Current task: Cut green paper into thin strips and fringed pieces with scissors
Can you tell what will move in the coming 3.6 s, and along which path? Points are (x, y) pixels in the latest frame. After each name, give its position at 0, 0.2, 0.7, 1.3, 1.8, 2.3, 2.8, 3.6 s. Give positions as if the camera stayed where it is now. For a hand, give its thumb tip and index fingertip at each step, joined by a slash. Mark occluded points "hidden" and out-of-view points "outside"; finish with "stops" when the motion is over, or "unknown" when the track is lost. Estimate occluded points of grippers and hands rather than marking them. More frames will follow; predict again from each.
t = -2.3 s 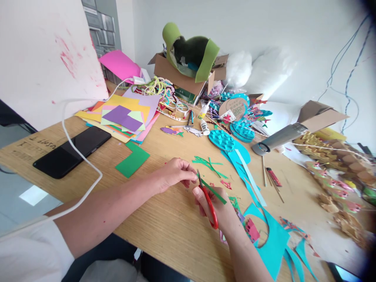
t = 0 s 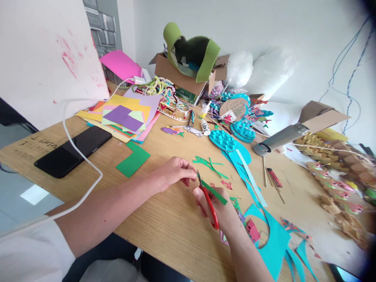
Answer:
red-handled scissors: (208, 201) (208, 200) (208, 200) (208, 201) (208, 202) (208, 202) (208, 201) (216, 199)
green paper strip: (213, 191) (213, 191) (214, 192) (213, 192) (197, 184) stops
right hand: (190, 190)/(200, 205) (191, 189)/(200, 205) (191, 189)/(200, 205) (191, 189)/(200, 206) (188, 192)/(200, 208) (188, 193)/(200, 209) (189, 191)/(199, 208) (196, 184)/(203, 204)

